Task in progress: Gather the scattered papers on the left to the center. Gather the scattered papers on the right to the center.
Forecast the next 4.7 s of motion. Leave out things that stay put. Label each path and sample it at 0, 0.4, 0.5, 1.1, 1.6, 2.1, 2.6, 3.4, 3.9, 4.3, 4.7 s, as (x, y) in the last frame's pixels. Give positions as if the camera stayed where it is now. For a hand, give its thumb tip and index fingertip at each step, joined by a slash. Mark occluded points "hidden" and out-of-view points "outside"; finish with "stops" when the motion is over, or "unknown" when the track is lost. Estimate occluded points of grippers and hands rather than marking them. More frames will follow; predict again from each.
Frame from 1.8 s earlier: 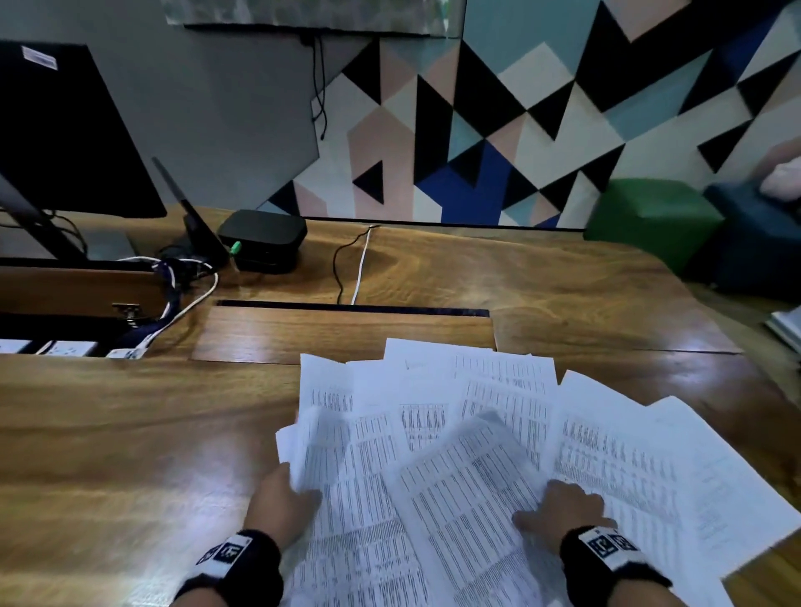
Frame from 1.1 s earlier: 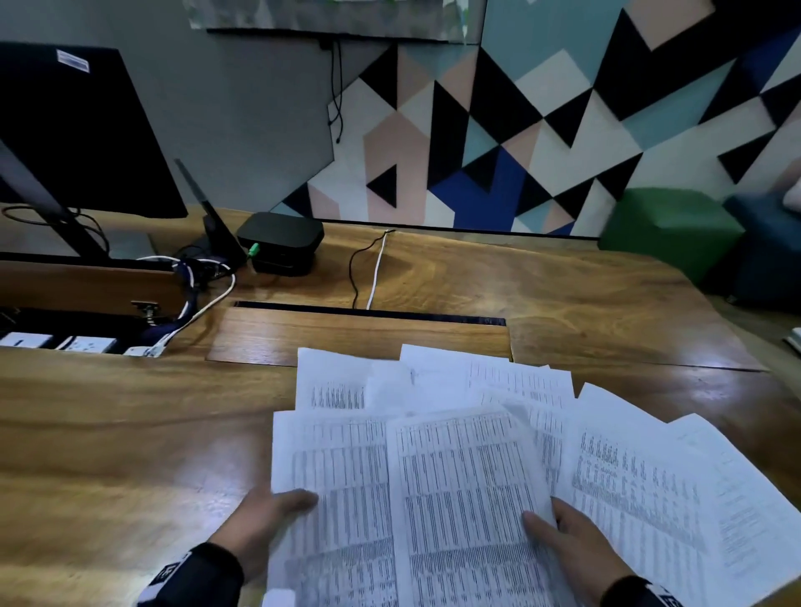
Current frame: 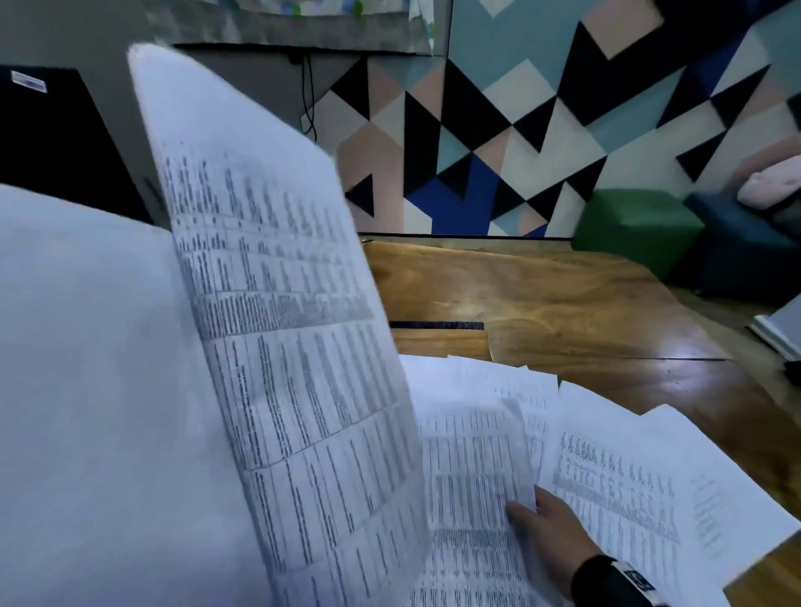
stack of printed papers: (473, 501) (477, 527) (478, 535) (419, 510) (423, 515) (420, 532) (424, 536) (420, 547) (409, 524) (397, 538) (382, 541)
printed table sheets: (362, 423) (378, 389) (396, 456) hidden hidden hidden hidden hidden hidden hidden hidden
white sheet with blank back: hidden hidden (245, 471) (245, 471) (192, 549) (190, 552) (240, 521) hidden hidden hidden hidden
printed table sheet with dark band: (619, 494) (619, 494) (619, 494) (619, 494) (619, 494) (619, 494) (619, 494) (619, 494) (619, 494) (619, 494) (614, 529)

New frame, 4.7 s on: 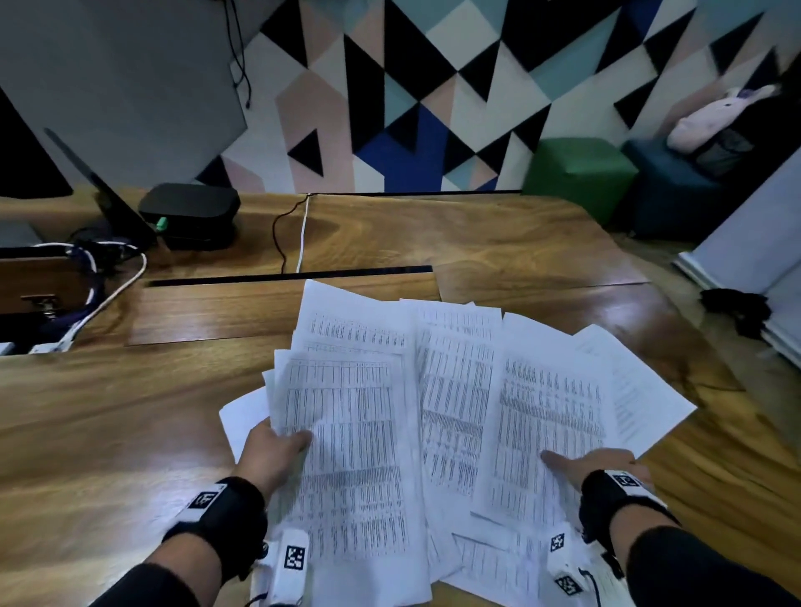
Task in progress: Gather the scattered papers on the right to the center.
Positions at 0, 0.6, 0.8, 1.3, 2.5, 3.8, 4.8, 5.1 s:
stack of printed papers: (344, 463) (344, 467) (339, 464) (339, 478) (326, 477) (304, 452) (324, 451) (320, 450)
printed table sheet with dark band: (551, 432) (541, 460) (534, 459) (505, 451) (460, 442) (411, 415) hidden hidden
left hand: (308, 433)/(309, 428) (301, 439)/(300, 433) (297, 437)/(295, 430) (293, 455)/(292, 447) (288, 464)/(291, 452) (298, 461)/(304, 451) (264, 459)/(268, 449) (261, 462)/(264, 454)
right hand: (535, 445)/(608, 471) (564, 464)/(608, 487) (553, 466)/(601, 485) (539, 446)/(553, 455) (496, 436)/(560, 437) (456, 404)/(453, 393) (464, 437)/(489, 429) (438, 405)/(467, 403)

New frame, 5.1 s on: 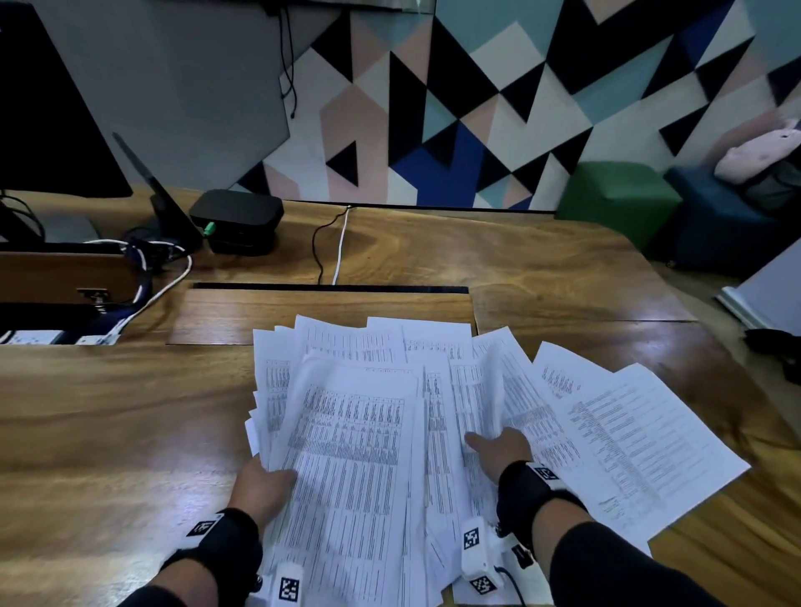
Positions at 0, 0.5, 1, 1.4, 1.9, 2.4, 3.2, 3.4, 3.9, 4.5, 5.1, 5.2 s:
stack of printed papers: (348, 469) (347, 467) (347, 467) (345, 465) (335, 471) (362, 472) (354, 476) (358, 479) (380, 474) (377, 478) stops
printed text sheet: (651, 447) (651, 447) (651, 447) (651, 447) (651, 447) (651, 447) (651, 447) (651, 447) (651, 447) (703, 437) (706, 435) (711, 435)
printed table sheet: (532, 407) (532, 407) (532, 407) (532, 407) (532, 407) (532, 407) (517, 438) (534, 432) (609, 454) (607, 442) stops
left hand: (290, 476)/(294, 468) (291, 474)/(294, 463) (291, 475)/(294, 464) (290, 476)/(293, 462) (288, 476)/(293, 465) (293, 461)/(308, 465) (310, 476)/(310, 464) (314, 473)/(312, 461) (338, 470)/(336, 462) (332, 477)/(332, 469) stops
right hand: (471, 434)/(500, 434) (433, 455)/(452, 454) (432, 458)/(447, 443) (433, 445)/(440, 440) (494, 338)/(495, 331) (416, 472)/(427, 468) (525, 475)/(574, 472) (562, 456)/(574, 462) (597, 496)/(643, 541) (608, 527)/(621, 510) (595, 487)/(611, 490) (595, 480)/(610, 486)

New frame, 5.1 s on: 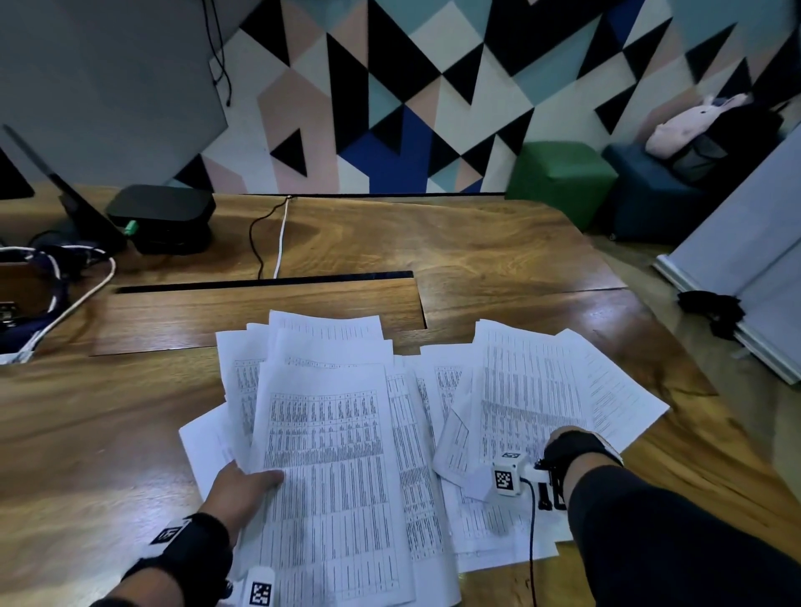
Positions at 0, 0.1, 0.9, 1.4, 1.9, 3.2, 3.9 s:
printed text sheet: (613, 390) (617, 390) (561, 365) (561, 360) (551, 342) hidden hidden
printed table sheet: (526, 403) (527, 403) (494, 400) (491, 395) (484, 392) (325, 469) (325, 475)
right hand: (535, 451)/(551, 451) (534, 444)/(550, 449) (512, 444)/(532, 446) (507, 437)/(517, 429) (516, 423)/(524, 424) (463, 434)/(524, 431) (467, 466)/(518, 461)

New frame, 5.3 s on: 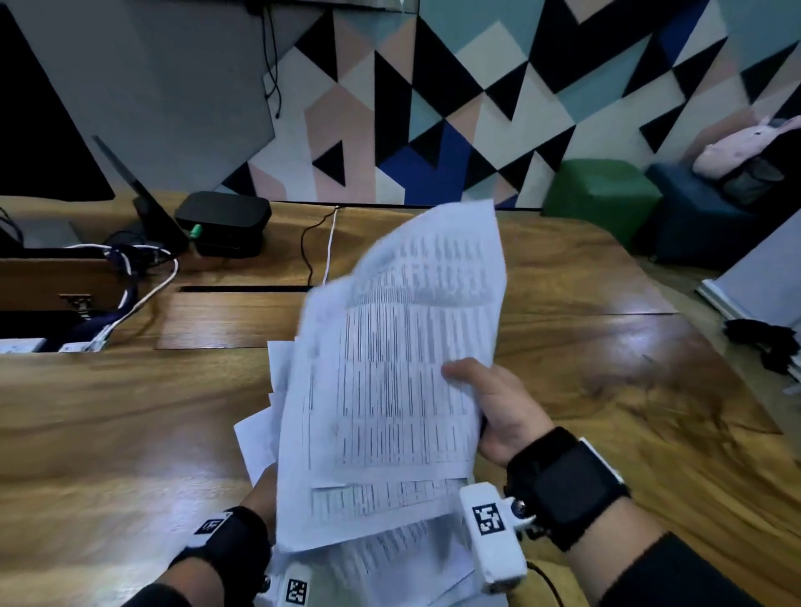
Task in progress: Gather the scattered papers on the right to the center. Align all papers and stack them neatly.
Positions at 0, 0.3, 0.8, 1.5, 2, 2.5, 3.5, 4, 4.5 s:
stack of printed papers: (369, 501) (379, 464) (400, 423) (502, 432) (498, 454) (491, 458) (500, 457) (497, 470) (465, 487)
left hand: (308, 453)/(317, 474) (315, 445)/(328, 450) (341, 458)/(341, 443) (311, 459)/(234, 446) (329, 459)/(240, 450) (318, 449)/(321, 442) (352, 335)/(371, 327) (430, 437)/(408, 434) (383, 442)/(343, 422)
right hand: (442, 373)/(431, 363) (425, 460)/(431, 455) (458, 445)/(479, 432) (537, 448)/(536, 437) (537, 476)/(538, 471) (530, 478)/(532, 475) (534, 478)/(536, 473) (532, 489)/(533, 479) (511, 498)/(516, 489)

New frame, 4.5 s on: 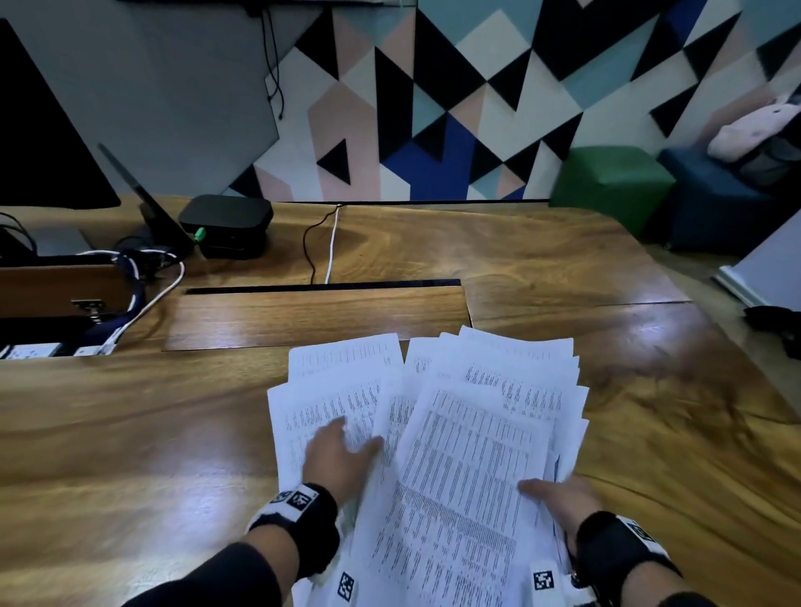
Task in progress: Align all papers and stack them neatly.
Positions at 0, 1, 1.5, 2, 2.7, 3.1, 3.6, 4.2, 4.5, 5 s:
stack of printed papers: (469, 482) (472, 479) (465, 476) (457, 467) (423, 261) (394, 348) (393, 382) (394, 390) (391, 393) (387, 397)
left hand: (385, 438)/(346, 419) (327, 369)/(325, 360) (410, 455)/(399, 440) (391, 454)/(357, 419) (334, 351)/(330, 341) (327, 375)/(321, 362) (310, 392)/(302, 372) (319, 385)/(314, 372) (317, 399)/(304, 380) (333, 400)/(327, 393)
right hand: (516, 492)/(522, 483) (517, 489)/(521, 481) (522, 481)/(524, 482) (505, 475)/(505, 463) (508, 344)/(517, 336) (460, 382)/(460, 376) (460, 387)/(470, 373) (460, 374)/(458, 369) (456, 378)/(459, 367) (449, 390)/(453, 370)

